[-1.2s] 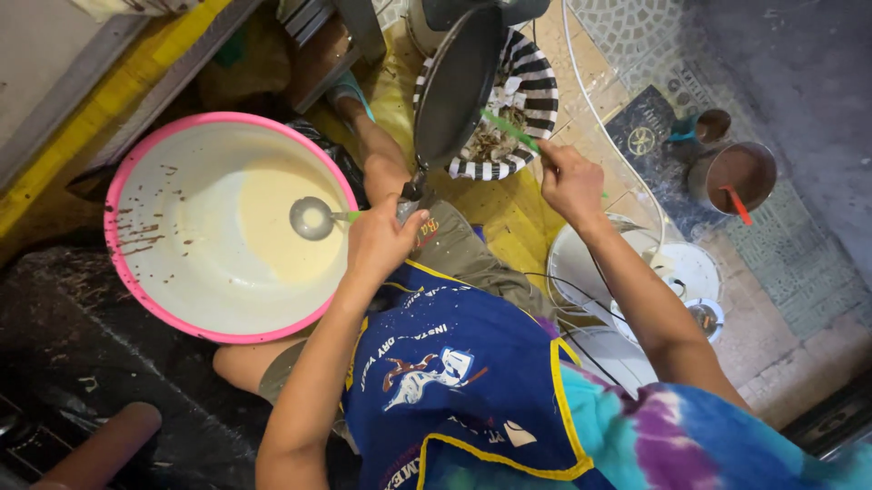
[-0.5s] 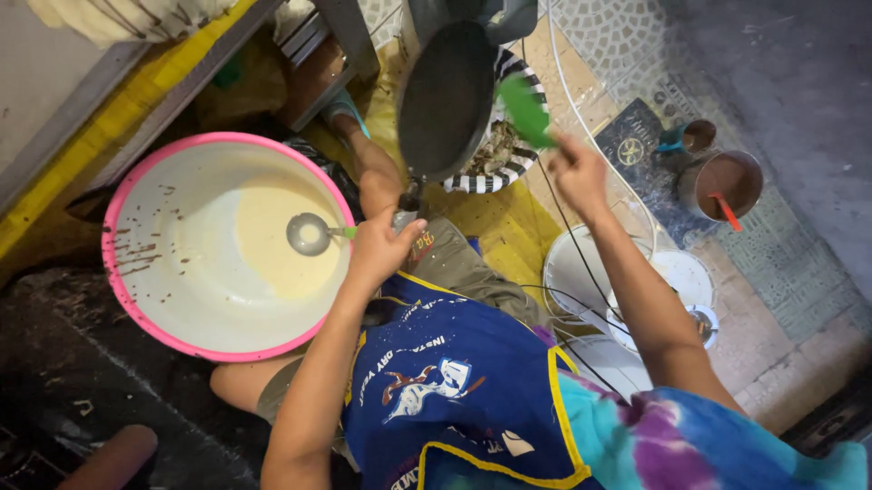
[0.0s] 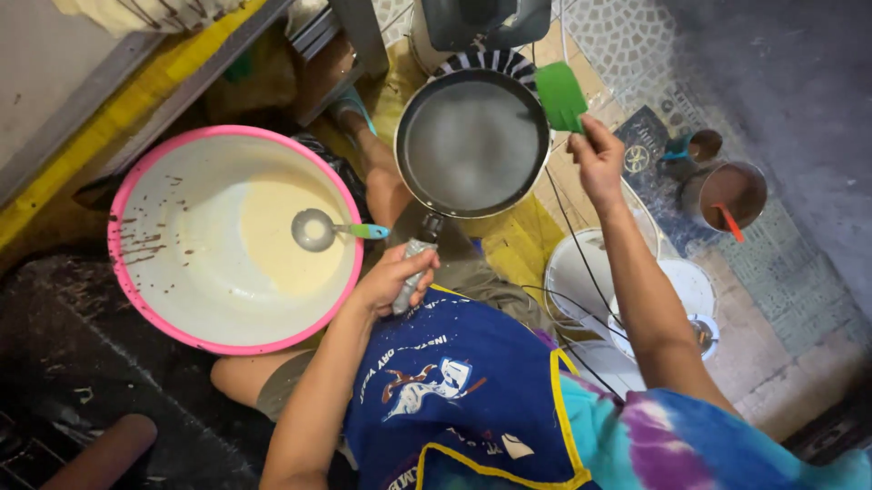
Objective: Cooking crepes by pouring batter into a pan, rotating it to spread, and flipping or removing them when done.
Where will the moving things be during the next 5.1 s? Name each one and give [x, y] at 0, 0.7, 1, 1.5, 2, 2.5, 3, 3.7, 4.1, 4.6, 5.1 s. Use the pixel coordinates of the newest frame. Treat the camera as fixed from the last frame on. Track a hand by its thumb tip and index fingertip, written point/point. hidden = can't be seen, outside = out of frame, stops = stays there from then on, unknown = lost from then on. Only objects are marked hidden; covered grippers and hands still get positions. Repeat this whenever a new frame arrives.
black frying pan with wrapped handle: [471, 143] [476, 148] [508, 153] [489, 159] [465, 152] [334, 171] outside outside outside outside outside
green spatula: [567, 112] [571, 97] [579, 159] [553, 127] [505, 194] [529, 116] [323, 100] outside outside outside hidden
left hand: [433, 250]/[436, 263] [434, 257]/[447, 272] [447, 266]/[458, 282] [415, 251]/[398, 250] [386, 254]/[374, 252] [386, 311]/[366, 282] outside outside outside outside outside
right hand: [573, 134]/[575, 112] [585, 126]/[583, 106] [595, 141]/[598, 119] [595, 144]/[583, 133] [566, 203]/[536, 190] [544, 137]/[550, 130] [383, 102]/[367, 87] [54, 224]/[22, 204] outside [239, 435]/[237, 434] [282, 393]/[278, 382]

